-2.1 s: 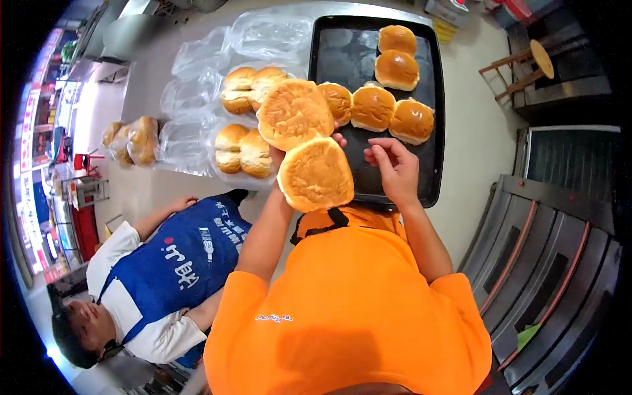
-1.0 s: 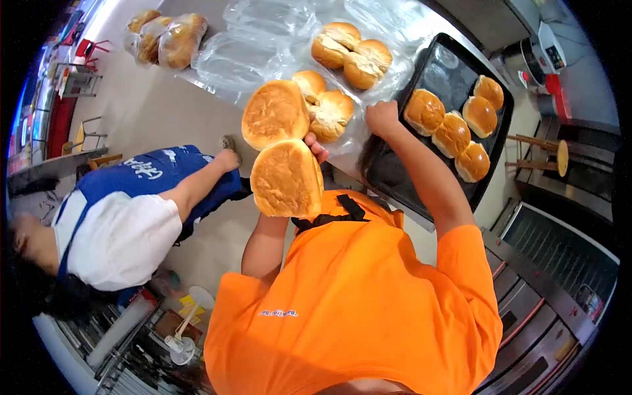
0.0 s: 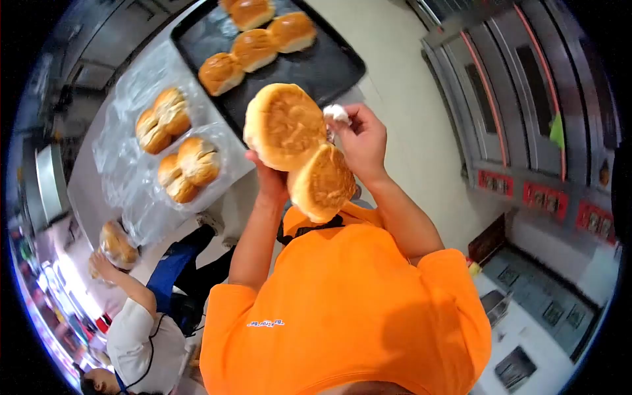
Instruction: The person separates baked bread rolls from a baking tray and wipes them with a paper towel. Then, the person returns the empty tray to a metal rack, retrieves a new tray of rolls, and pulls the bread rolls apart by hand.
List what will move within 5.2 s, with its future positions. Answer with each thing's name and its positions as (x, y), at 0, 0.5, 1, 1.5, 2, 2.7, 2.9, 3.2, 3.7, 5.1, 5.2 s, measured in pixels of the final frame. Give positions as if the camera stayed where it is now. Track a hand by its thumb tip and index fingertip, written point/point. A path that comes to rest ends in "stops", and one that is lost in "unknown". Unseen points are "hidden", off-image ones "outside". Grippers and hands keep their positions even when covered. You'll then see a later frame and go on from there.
pair of joined bread rolls: (301, 151) (416, 196) (415, 192) (403, 182) (396, 170) (416, 174) (422, 178) (415, 177) (418, 182) (415, 193) (416, 193)
crumpled white paper towel: (336, 116) (441, 170) (445, 180) (450, 168) (454, 181) (468, 177) (467, 173) (469, 179) (465, 183) (464, 194) (469, 188)
left hand: (240, 153)/(281, 114) (382, 182)/(416, 159) (394, 173)/(428, 161) (406, 166)/(432, 171) (403, 153)/(431, 160) (410, 153)/(442, 167) (429, 169)/(447, 170) (418, 162)/(443, 169) (425, 172)/(440, 176) (420, 185)/(438, 186) (422, 183)/(441, 187)
right hand: (328, 117)/(332, 115) (450, 177)/(453, 166) (455, 183)/(448, 176) (455, 168)/(454, 162) (462, 177)/(459, 181) (464, 159)/(470, 166) (461, 161)/(467, 169) (468, 161)/(471, 167) (461, 169)/(466, 176) (462, 180)/(465, 179) (467, 178)/(469, 177)

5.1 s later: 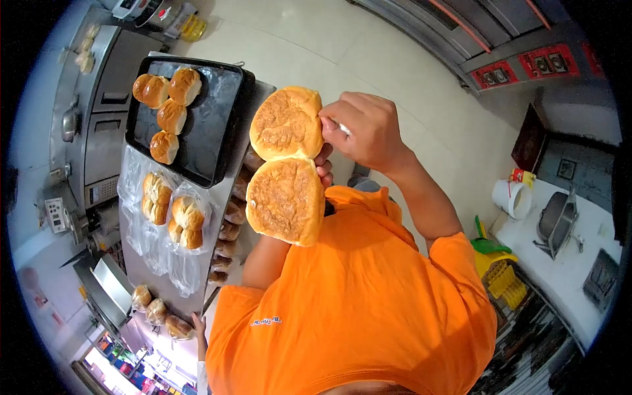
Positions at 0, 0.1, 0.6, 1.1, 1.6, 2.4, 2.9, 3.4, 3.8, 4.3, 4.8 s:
pair of joined bread rolls: (286, 163) (285, 163) (281, 161) (278, 159) (280, 157) (260, 147) (256, 142) (257, 157) (217, 220) (182, 258) (175, 262)
crumpled white paper towel: (344, 128) (349, 117) (336, 105) (333, 158) (336, 151) (340, 139) (314, 172) (383, 152) (318, 155) (164, 187) (167, 185)
left hand: (286, 153)/(319, 138) (285, 151)/(321, 136) (276, 146)/(321, 128) (272, 144)/(313, 123) (276, 146)/(310, 132) (265, 122)/(294, 106) (259, 115)/(290, 97) (211, 153)/(264, 124) (195, 233)/(212, 197) (178, 277)/(177, 248) (174, 278)/(171, 249)
right hand: (331, 116)/(331, 112) (335, 109)/(337, 106) (349, 105)/(350, 102) (343, 131)/(347, 134) (331, 129)/(328, 120) (342, 134)/(339, 131) (330, 170)/(312, 168) (383, 139)/(383, 146) (306, 145)/(312, 149) (164, 191)/(160, 190) (141, 104)/(128, 79)

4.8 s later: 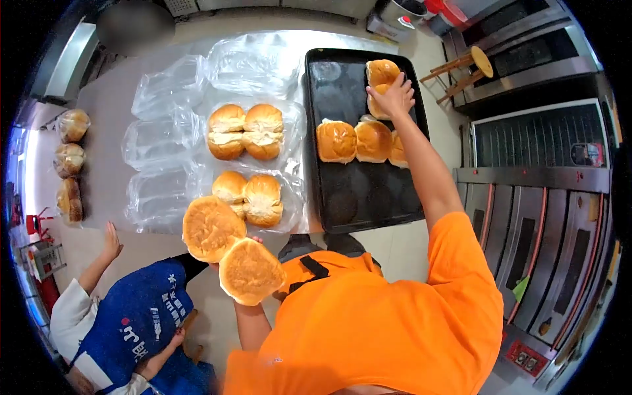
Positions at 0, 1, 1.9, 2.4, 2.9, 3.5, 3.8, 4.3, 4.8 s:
pair of joined bread rolls: (232, 250) (324, 211) (403, 180) (421, 173) (402, 163) (435, 182) (434, 209) (427, 191) (438, 202)
pair of joined bread rolls: (383, 87) (474, 153) (445, 179) (446, 200) (452, 211) (443, 210) (443, 207) (464, 186) (403, 188)
left hand: (205, 257)/(242, 232) (293, 215)/(338, 193) (374, 172)/(413, 164) (400, 141)/(408, 129) (371, 136)/(387, 125) (413, 151)/(428, 132) (410, 175)/(413, 161) (410, 167)/(411, 160) (427, 182)/(447, 177)
right hand: (374, 87)/(407, 69) (501, 158)/(472, 135) (474, 187)/(456, 175) (469, 206)/(454, 196) (482, 205)/(460, 191) (470, 211)/(451, 198) (466, 209)/(449, 198) (498, 202)/(484, 169) (502, 200)/(497, 192)

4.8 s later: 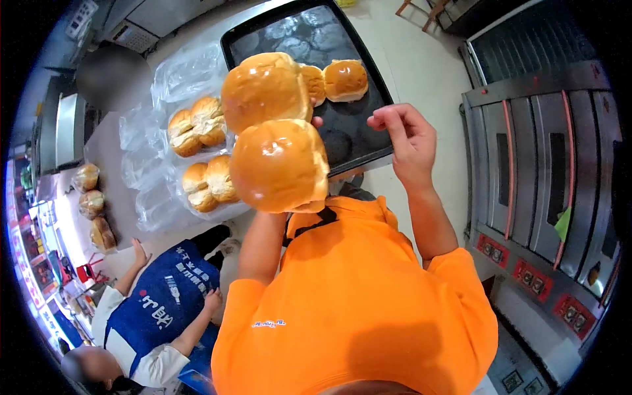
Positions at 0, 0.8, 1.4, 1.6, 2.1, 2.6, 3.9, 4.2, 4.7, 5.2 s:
pair of joined bread rolls: (291, 138) hidden hidden hidden (370, 205) hidden (366, 179) (353, 175) (361, 187) (346, 184)
pair of joined bread rolls: (274, 131) (331, 182) (347, 198) (351, 198) (327, 207) (362, 214) (324, 196) (313, 197) (313, 208) (302, 202)
left hand: (256, 129)/(310, 106) (315, 166)/(362, 139) (332, 167)/(387, 149) (330, 158)/(385, 144) (322, 176)/(390, 151) (345, 187)/(405, 167) (311, 173)/(378, 148) (299, 184)/(369, 154) (297, 180)/(370, 155) (290, 174)/(363, 149)
right hand: (384, 115)/(377, 106) (419, 145)/(430, 117) (444, 168)/(455, 135) (436, 161)/(446, 131) (478, 151)/(473, 153) (452, 186)/(473, 155) (415, 244)/(416, 249) (411, 240)/(413, 240) (398, 254)/(400, 251) (406, 215)/(406, 216)

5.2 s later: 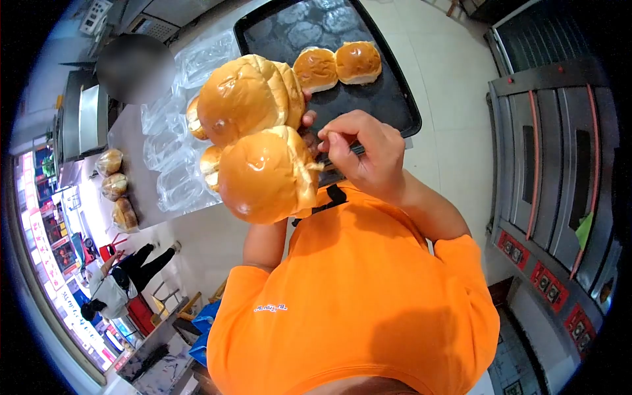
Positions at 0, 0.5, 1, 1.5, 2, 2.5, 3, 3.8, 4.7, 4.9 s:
pair of joined bread rolls: (295, 123) (286, 119) (261, 125) (246, 126) (244, 124) (239, 138) (210, 172) (196, 201) (174, 152) (175, 155)
pair of joined bread rolls: (257, 137) (246, 135) (228, 144) (222, 148) (221, 146) (223, 163) (199, 199) (190, 225) (169, 169) (169, 171)
left hand: (246, 115)/(309, 94) (244, 118)/(296, 90) (218, 129)/(266, 97) (203, 139)/(245, 104) (206, 131)/(242, 99) (206, 149)/(232, 114) (188, 194)/(201, 152) (181, 220)/(188, 185) (163, 173)/(175, 147) (165, 175)/(176, 148)
right hand: (333, 136)/(333, 136) (346, 145)/(353, 162) (305, 159)/(304, 162) (271, 155)/(277, 153) (278, 151)/(280, 153) (273, 159)/(276, 159) (273, 183)/(274, 181) (243, 123)/(246, 121) (190, 173)/(194, 171) (195, 171)/(197, 171)

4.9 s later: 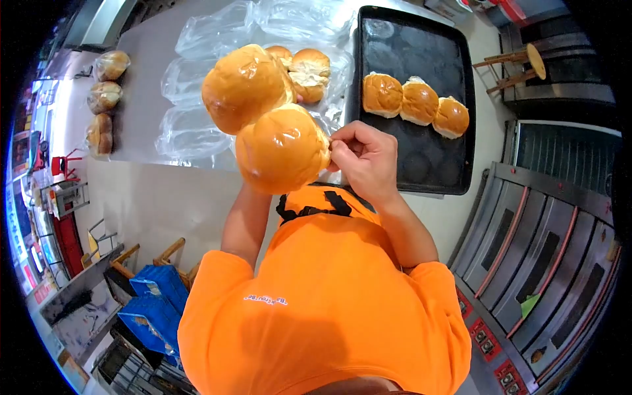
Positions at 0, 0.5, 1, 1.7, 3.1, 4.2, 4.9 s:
pair of joined bread rolls: (288, 104) (276, 108) (292, 131) (321, 101) (300, 28) stops
pair of joined bread rolls: (265, 118) (251, 127) (306, 90) (364, 61) (300, 6) stops
left hand: (260, 121)/(288, 96) (239, 121)/(275, 95) (237, 120)/(263, 83) (261, 108)/(282, 61) (278, 5)/(274, 4) (263, 14)/(260, 11) (395, 125)/(406, 135)
right hand: (331, 147)/(331, 148) (346, 116)/(352, 117) (325, 199)/(420, 105) (363, 152)/(449, 96) (317, 11)/(334, 11) (403, 26)/(405, 23) (449, 130)/(452, 106)

